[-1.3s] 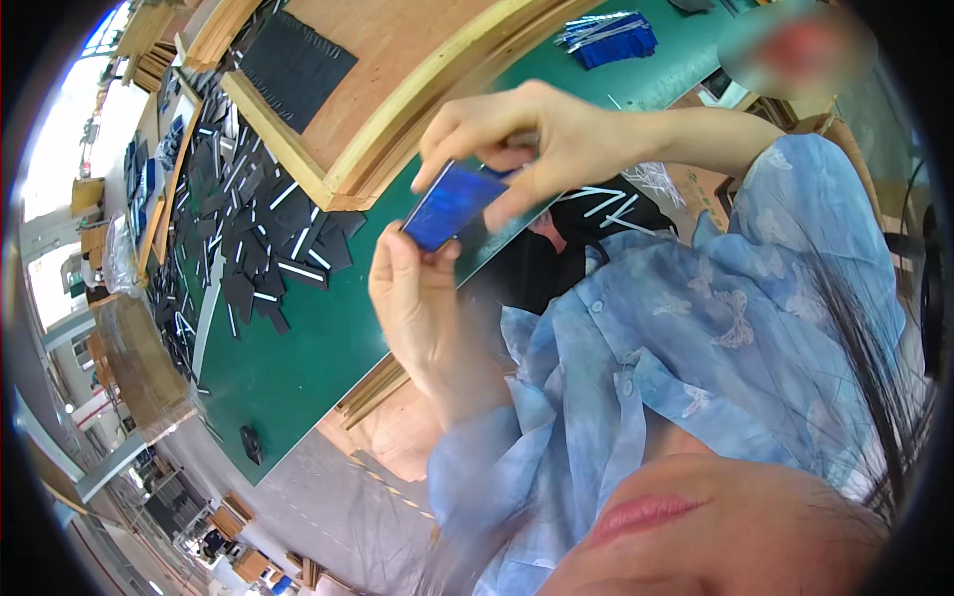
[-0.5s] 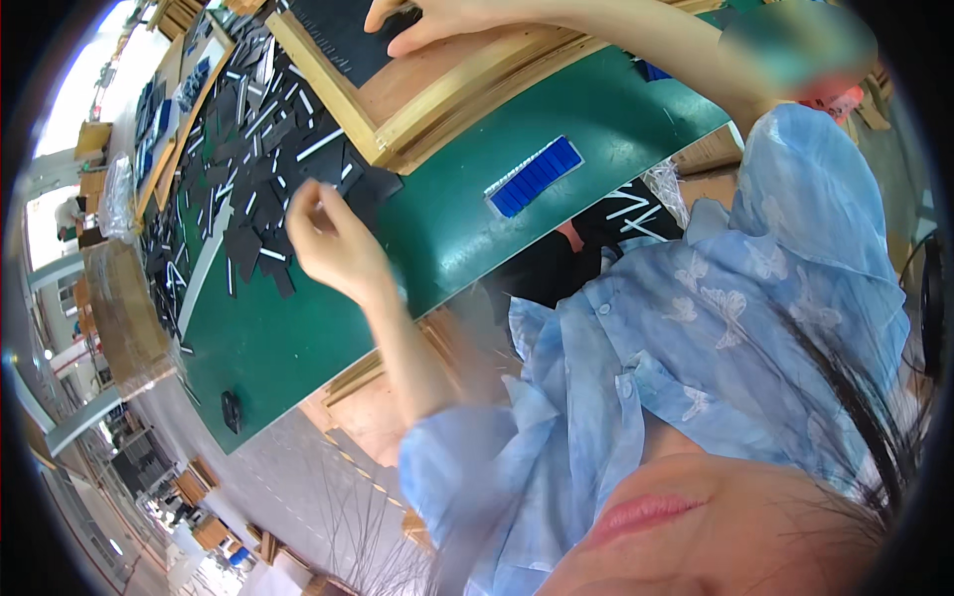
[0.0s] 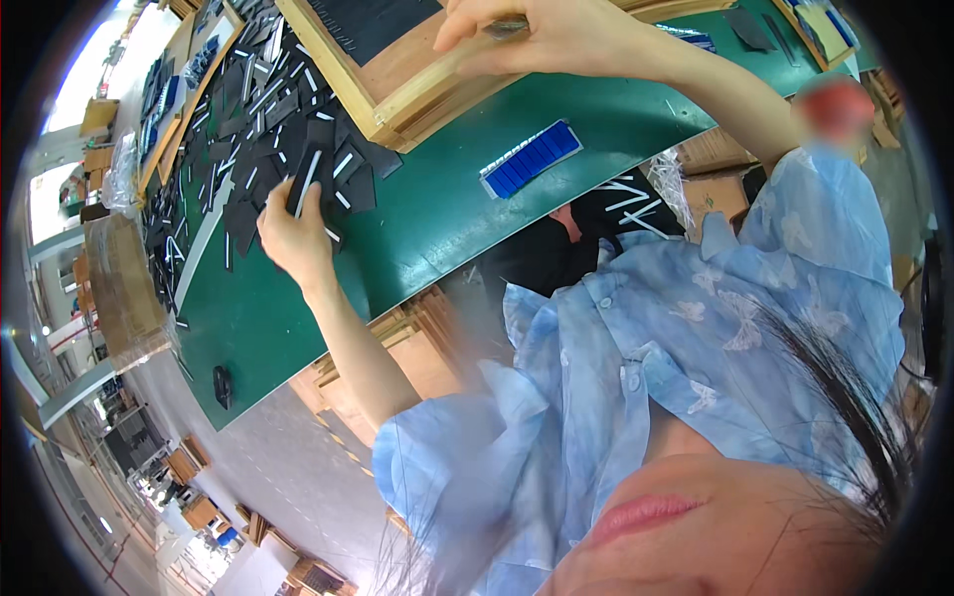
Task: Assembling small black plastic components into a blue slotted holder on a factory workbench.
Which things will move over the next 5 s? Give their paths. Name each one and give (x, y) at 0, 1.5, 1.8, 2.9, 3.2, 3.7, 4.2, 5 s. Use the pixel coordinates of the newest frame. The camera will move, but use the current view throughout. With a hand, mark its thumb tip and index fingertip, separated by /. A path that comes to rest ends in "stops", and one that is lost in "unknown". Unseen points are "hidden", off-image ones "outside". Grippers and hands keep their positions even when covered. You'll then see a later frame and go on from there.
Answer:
small metal scraper blade: (507, 27) (592, 143) (592, 133) (630, 137) (633, 134) (612, 129) stops
black rectangular card: (309, 179) (422, 200) (419, 209) (505, 166) (506, 166) (523, 171) (529, 168) (542, 164)
left hand: (314, 184)/(294, 180) (378, 235)/(378, 215) (366, 253)/(377, 220) (398, 220)/(468, 174) (400, 221)/(468, 173) (455, 192)/(469, 174) (454, 190)/(468, 170) unknown
right hand: (473, 67)/(458, 46) (581, 161)/(566, 144) (577, 149)/(555, 127) (593, 168)/(566, 133) (598, 166)/(571, 131) (582, 168)/(559, 138) stops

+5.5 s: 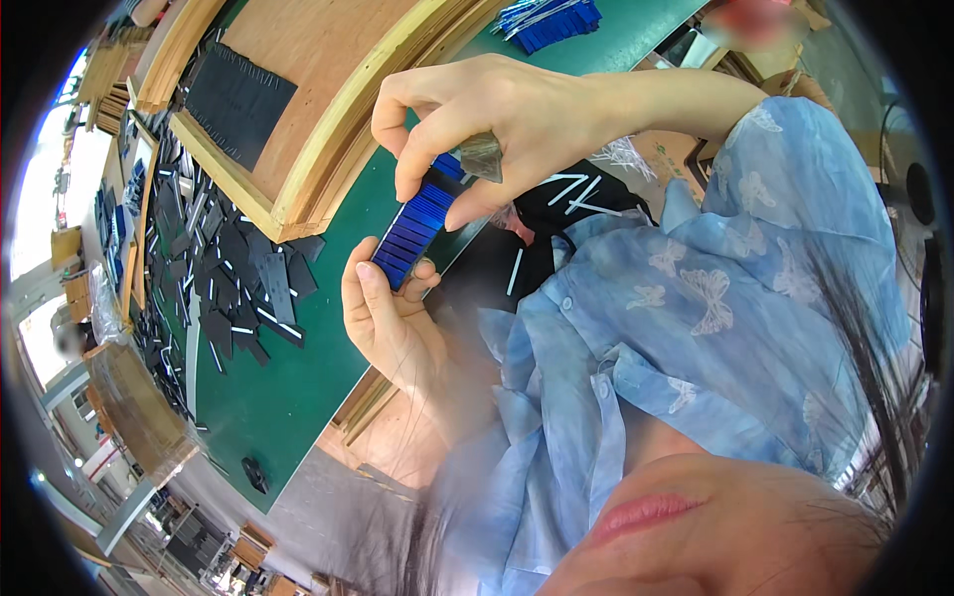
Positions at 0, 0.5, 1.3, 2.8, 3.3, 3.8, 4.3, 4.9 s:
small metal scraper blade: (480, 156) (440, 124) (374, 151) (379, 249) (421, 116) (472, 139) (475, 152) (498, 157)
black rectangular card: (417, 223) (415, 230) (321, 240) hidden hidden hidden hidden hidden
black rectangular card: hidden hidden hidden (332, 263) (351, 245) (347, 272) (346, 273) (394, 222)
blue ribbed strip: hidden hidden hidden hidden hidden (425, 202) (425, 203) (411, 230)
left hand: (357, 269)/(373, 239) (364, 277)/(373, 248) (307, 263)/(348, 212) (298, 295)/(303, 255) (309, 297)/(315, 267) (310, 330)/(314, 297) (310, 340)/(319, 297) (316, 313)/(365, 246)
right hand: (466, 218)/(424, 192) (431, 212)/(393, 159) (371, 252)/(313, 224) (371, 232)/(313, 243) (456, 244)/(430, 244) (470, 169)/(443, 153) (471, 172)/(439, 160) (471, 188)/(436, 180)

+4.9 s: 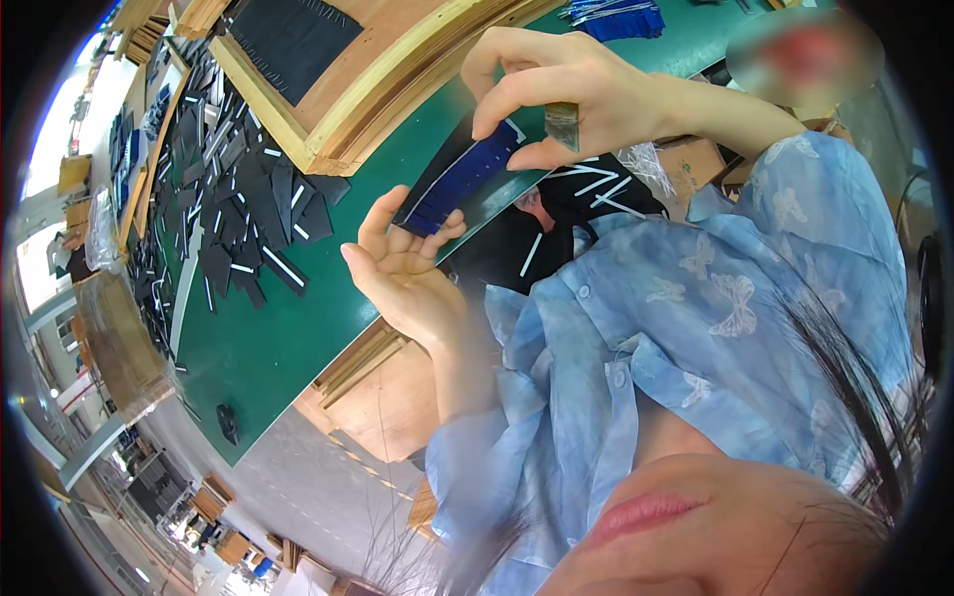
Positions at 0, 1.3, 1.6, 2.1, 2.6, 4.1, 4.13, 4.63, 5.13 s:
small metal scraper blade: (562, 125) (547, 113) (548, 113) (550, 89) (551, 64) (375, 81) (384, 95) (405, 137) (460, 50)
black rectangular card: (437, 171) (464, 172) (465, 172) (464, 179) (452, 181) hidden hidden hidden hidden
black rectangular card: hidden hidden hidden hidden hidden (245, 245) (239, 247) (349, 209) (397, 224)
left hand: (337, 250)/(399, 191) (396, 206)/(409, 182) (393, 205)/(410, 180) (419, 201)/(421, 178) (380, 211)/(386, 196) (260, 268)/(253, 272) (265, 269)/(256, 270) (321, 261)/(311, 238) (353, 231)/(365, 202)
right hand: (526, 152)/(498, 133) (516, 163)/(491, 135) (517, 163)/(492, 135) (463, 161)/(458, 103) (490, 146)/(477, 121) (356, 100)/(321, 95) (356, 113)/(321, 109) (403, 187)/(381, 150) (467, 213)/(454, 199)

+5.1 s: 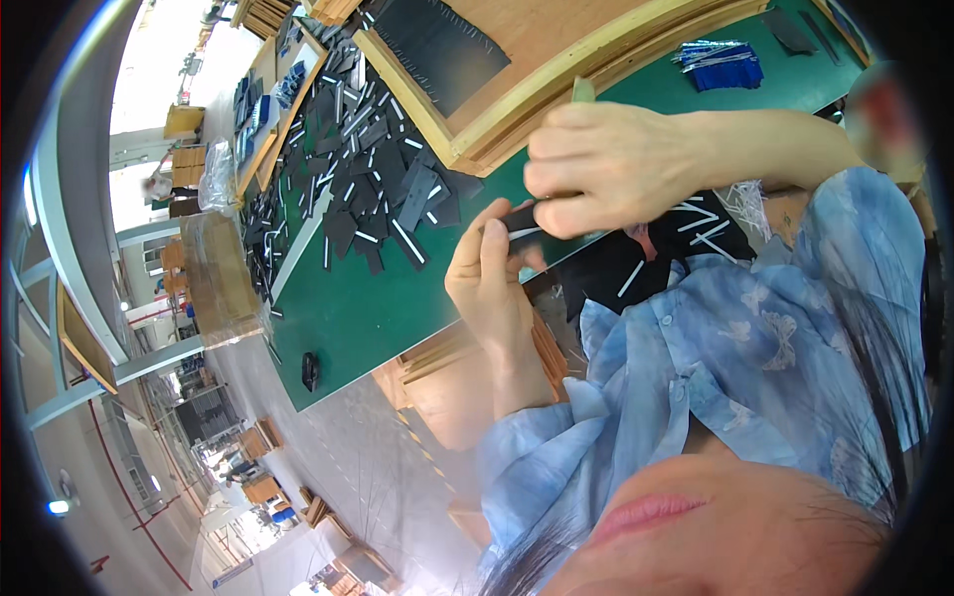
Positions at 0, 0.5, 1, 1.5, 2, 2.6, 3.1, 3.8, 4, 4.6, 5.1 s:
small metal scraper blade: (583, 92) (647, 240) (651, 195) (657, 174) (661, 129) (640, 157) (657, 172) (673, 167) (667, 166) (655, 155) (654, 156)
black rectangular card: (520, 225) (509, 205) (511, 210) (518, 212) (529, 212) (508, 223) (554, 195) (566, 190) (574, 196) (585, 195) (585, 193)
blue ribbed strip: hidden (580, 184) (580, 187) (584, 185) (597, 181) (586, 186) (576, 207) (583, 201) (580, 201) stops
left hand: (482, 224)/(495, 202) (464, 234)/(465, 218) (459, 241)/(470, 218) (468, 239)/(480, 220) (469, 240)/(484, 220) (458, 253)/(469, 230) (452, 244)/(516, 202) (464, 244)/(532, 201) (480, 234)/(535, 199) (527, 211)/(538, 195) (526, 207)/(540, 189)
right hand: (577, 226)/(569, 213) (646, 233)/(637, 231) (641, 202)/(645, 199) (644, 183)/(654, 181) (639, 160)/(628, 145) (632, 174)/(614, 153) (628, 188)/(611, 174) (642, 191)/(620, 165) stops

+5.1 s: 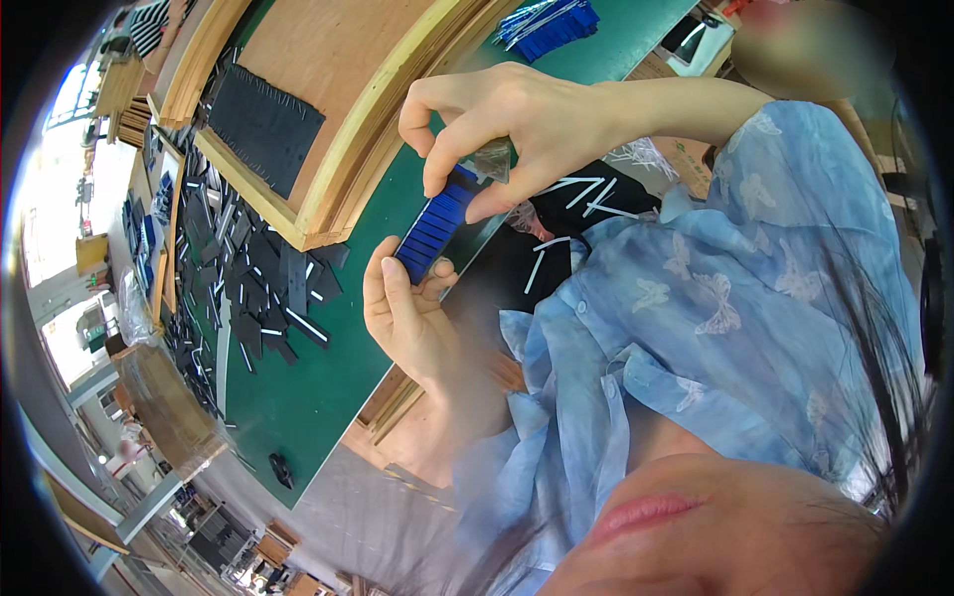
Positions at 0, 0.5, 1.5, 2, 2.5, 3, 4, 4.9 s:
small metal scraper blade: (489, 159) (489, 159) (467, 147) (452, 183) (301, 121) hidden hidden (507, 172)
black rectangular card: (434, 226) (434, 225) (423, 246) (419, 238) (297, 159) hidden hidden hidden
blue ribbed strip: (434, 226) (434, 225) (423, 246) (419, 238) hidden hidden hidden hidden
black rectangular card: hidden hidden hidden hidden hidden (294, 285) (360, 270) (357, 303)
left hand: (384, 262)/(395, 236) (383, 262)/(395, 233) (376, 283)/(362, 261) (359, 274)/(379, 239) (374, 272)/(378, 243) (305, 303)/(291, 308) (341, 304)/(339, 276) (337, 341)/(329, 325)
right hand: (484, 209)/(451, 189) (481, 208)/(449, 188) (451, 204)/(465, 184) (435, 243)/(384, 222) (323, 140)/(304, 128) (314, 156)/(286, 150) (426, 251)/(381, 274) (499, 197)/(470, 192)

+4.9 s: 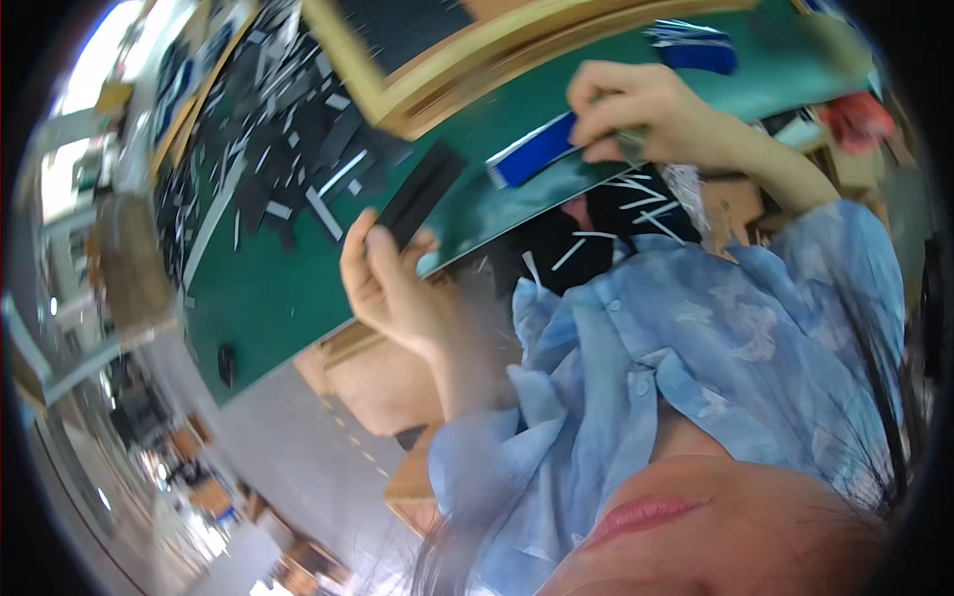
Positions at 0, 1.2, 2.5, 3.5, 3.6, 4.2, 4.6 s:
small metal scraper blade: (632, 143) (667, 139) (642, 131) (632, 94) (627, 89) (652, 75) (543, 96)
black rectangular card: (419, 195) (524, 144) (549, 156) (542, 155) (554, 153) (518, 174) (471, 108)
blue ribbed strip: (534, 150) (553, 156) (552, 161) (543, 157) (555, 155) (518, 174) hidden
left hand: (378, 226)/(374, 207) (403, 194)/(478, 154) (476, 171)/(490, 157) (477, 169)/(492, 153) (487, 168)/(499, 153) (455, 165)/(467, 151) (396, 127)/(426, 102)
right hand: (608, 161)/(593, 142) (621, 158)/(603, 121) (608, 160)/(596, 130) (600, 154)/(586, 110) (587, 152)/(574, 108) (591, 136)/(565, 111) (533, 110)/(499, 72)

